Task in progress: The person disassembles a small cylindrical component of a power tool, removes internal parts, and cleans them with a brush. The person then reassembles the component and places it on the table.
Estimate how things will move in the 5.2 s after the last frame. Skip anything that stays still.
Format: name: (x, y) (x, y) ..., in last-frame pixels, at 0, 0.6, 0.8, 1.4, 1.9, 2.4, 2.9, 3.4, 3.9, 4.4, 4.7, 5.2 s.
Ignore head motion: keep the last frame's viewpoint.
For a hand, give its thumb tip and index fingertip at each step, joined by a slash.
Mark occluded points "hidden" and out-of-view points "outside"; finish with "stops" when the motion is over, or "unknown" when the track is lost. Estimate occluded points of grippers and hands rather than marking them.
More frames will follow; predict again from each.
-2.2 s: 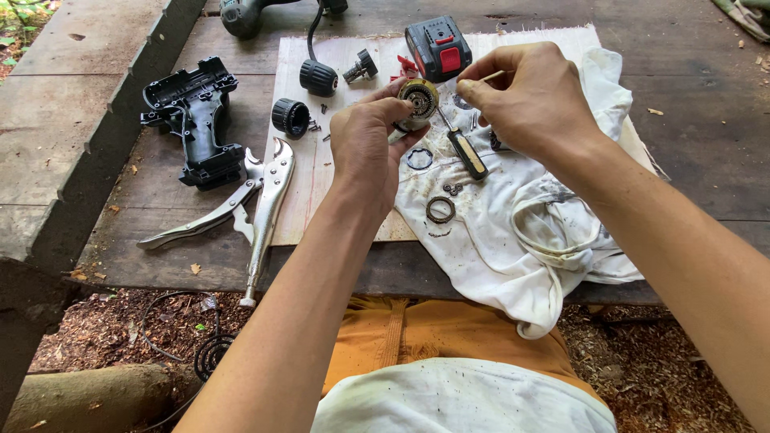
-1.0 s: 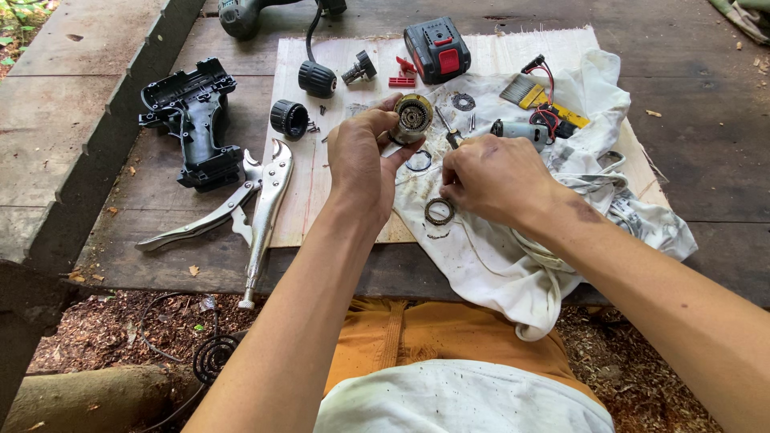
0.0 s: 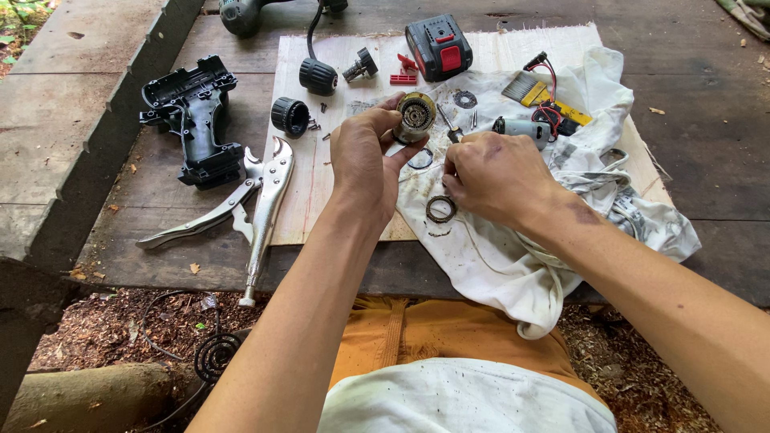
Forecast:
round metal gearbox housing: (415, 114) (409, 114) (400, 112) (409, 113) (420, 127) (422, 129) (422, 130) (423, 126) (422, 127) (424, 130) (424, 129) (425, 118)
left hand: (393, 113)/(406, 101) (387, 113)/(400, 98) (377, 110)/(390, 100) (387, 111)/(402, 96) (404, 117)/(420, 102) (405, 118)/(420, 103) (407, 117)/(419, 102) (407, 114)/(417, 103) (408, 117)/(421, 103) (409, 115)/(422, 103) (408, 116)/(423, 105) (412, 111)/(422, 100)
right hand: (449, 176)/(460, 173) (454, 167)/(465, 170) (480, 128)/(487, 124) (476, 84)/(480, 79) (427, 112)/(429, 99) (427, 112)/(429, 98) (431, 111)/(431, 101) (434, 111)/(433, 95) (434, 110)/(432, 102) (433, 106)/(429, 97) (435, 111)/(426, 97) (442, 89)/(448, 72)

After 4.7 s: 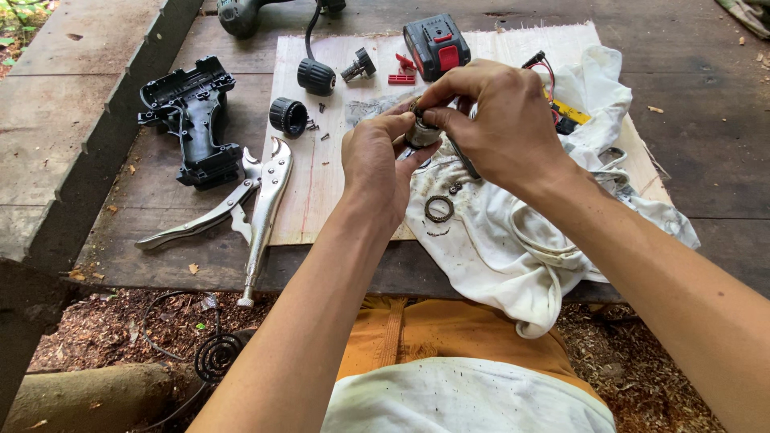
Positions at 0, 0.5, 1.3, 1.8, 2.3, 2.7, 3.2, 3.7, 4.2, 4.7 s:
round metal gearbox housing: (422, 129) (424, 118) (431, 116) (430, 114) (433, 115) (433, 116) (432, 116) (427, 114) (419, 116) (421, 117)
left hand: (406, 116)/(421, 104) (410, 111)/(421, 100) (421, 107)/(429, 91) (419, 102)/(429, 89) (422, 102)/(432, 90) (426, 108)/(429, 90) (424, 104)/(432, 93) (413, 120)/(427, 93) (409, 112)/(414, 93) (412, 116)/(419, 95)
right hand: (433, 110)/(424, 96) (440, 88)/(446, 72) (434, 99)/(438, 96) (435, 98)/(441, 93) (436, 99)/(434, 95) (435, 101)/(434, 96) (432, 102)/(433, 95) (436, 95)/(438, 93) (476, 158)/(463, 157) (467, 188)/(465, 179)

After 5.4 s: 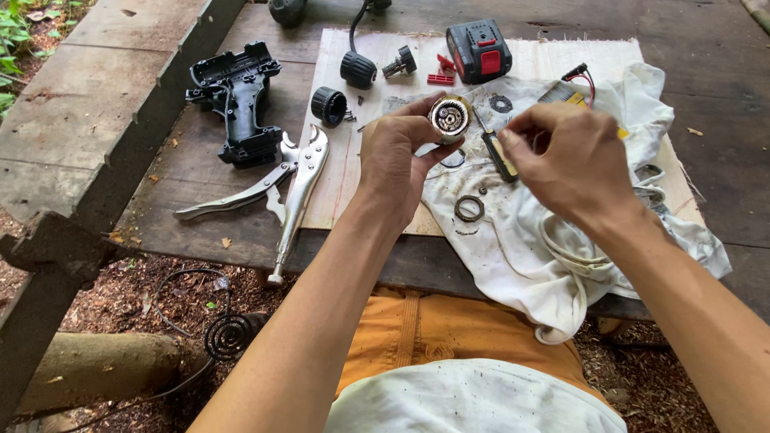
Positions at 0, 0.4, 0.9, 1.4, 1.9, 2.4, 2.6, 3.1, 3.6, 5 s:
round metal gearbox housing: (449, 118) (454, 118) (464, 116) (463, 115) (457, 114) (453, 113) (449, 108) (454, 108) (456, 110) (469, 142)
left hand: (433, 131)/(451, 99) (441, 132)/(454, 100) (454, 129)/(465, 96) (454, 128)/(465, 92) (448, 129)/(457, 93) (448, 123)/(455, 95) (443, 119)/(449, 90) (449, 117)/(454, 89) (450, 120)/(459, 97) (465, 158)/(462, 115)
right hand: (509, 136)/(512, 135) (494, 113)/(502, 107) (470, 123)/(480, 109) (476, 120)/(474, 108) (469, 117)/(466, 107) (470, 117)/(465, 109) (468, 113)/(463, 104) (459, 114)/(469, 102) (463, 116)/(467, 105) (479, 151)/(477, 132)

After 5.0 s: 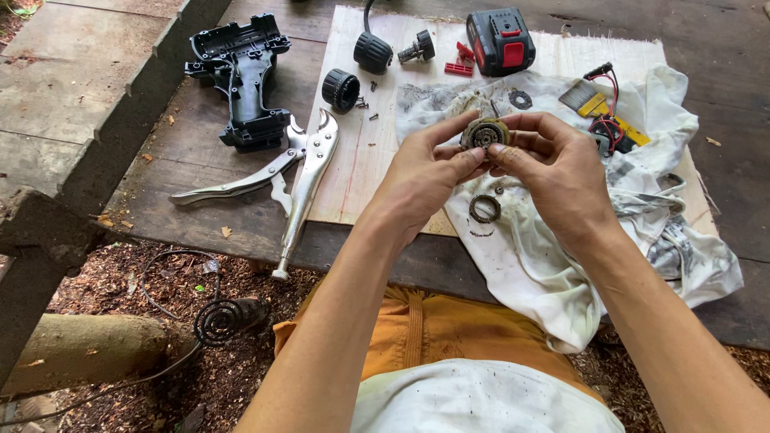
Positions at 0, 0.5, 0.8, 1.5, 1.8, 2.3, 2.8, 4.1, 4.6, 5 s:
round metal gearbox housing: (485, 138) (477, 136) (479, 124) (483, 103) (487, 100) (484, 107) (486, 107) (496, 99) (497, 103) (496, 107)
left hand: (481, 155)/(478, 110) (474, 148)/(469, 114) (479, 134)/(481, 111) (480, 110)/(492, 99) (488, 107)/(495, 92) (482, 112)/(495, 100) (483, 117)/(493, 101) (480, 98)/(501, 90) (485, 105)/(502, 97) (484, 109)/(498, 97)
right hand: (496, 149)/(494, 128) (488, 146)/(488, 125) (493, 129)/(494, 116) (493, 110)/(488, 99) (502, 111)/(495, 97) (494, 118)/(492, 103) (499, 116)/(496, 103) (514, 119)/(523, 108) (506, 125)/(524, 115) (508, 124)/(518, 114)

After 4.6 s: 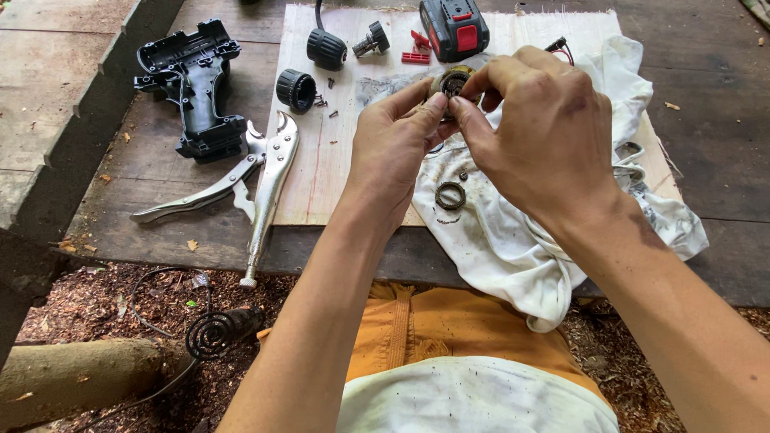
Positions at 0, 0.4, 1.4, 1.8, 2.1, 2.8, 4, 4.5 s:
left hand: (442, 92)/(459, 82) (441, 96)/(456, 82) (442, 98)/(456, 86) (444, 97)/(462, 89) (442, 99)/(460, 93) (436, 100)/(452, 90) (439, 111)/(451, 93) (439, 109)/(452, 92)
right hand: (462, 109)/(479, 98) (465, 108)/(474, 97) (468, 109)/(471, 102) (467, 95)/(471, 89) (460, 103)/(470, 91) (463, 104)/(471, 95) (454, 111)/(459, 96) (464, 109)/(471, 97)

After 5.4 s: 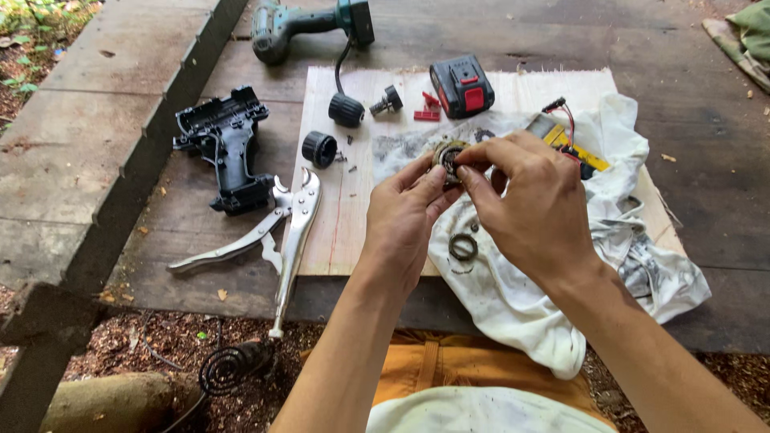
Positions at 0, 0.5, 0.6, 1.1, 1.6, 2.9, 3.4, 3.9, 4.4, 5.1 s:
round metal gearbox housing: (451, 162) (452, 162) (454, 162) (453, 158) (457, 155) (472, 153) (469, 164) (462, 173) (414, 180) (439, 194)
left hand: (437, 166)/(442, 151) (437, 168)/(448, 154) (437, 168)/(450, 154) (437, 163)/(451, 150) (440, 161)/(452, 147) (459, 162)/(461, 144) (447, 171)/(459, 156) (444, 174)/(456, 160) (399, 183)/(409, 173) (425, 195)/(435, 187)
right hand: (463, 171)/(462, 155) (467, 167)/(463, 151) (469, 171)/(470, 156) (459, 170)/(463, 161) (472, 176)/(474, 166) (481, 167)/(492, 157) (505, 168)/(509, 167) (504, 193)/(505, 189) (488, 209)/(488, 203) (469, 239)/(482, 223)

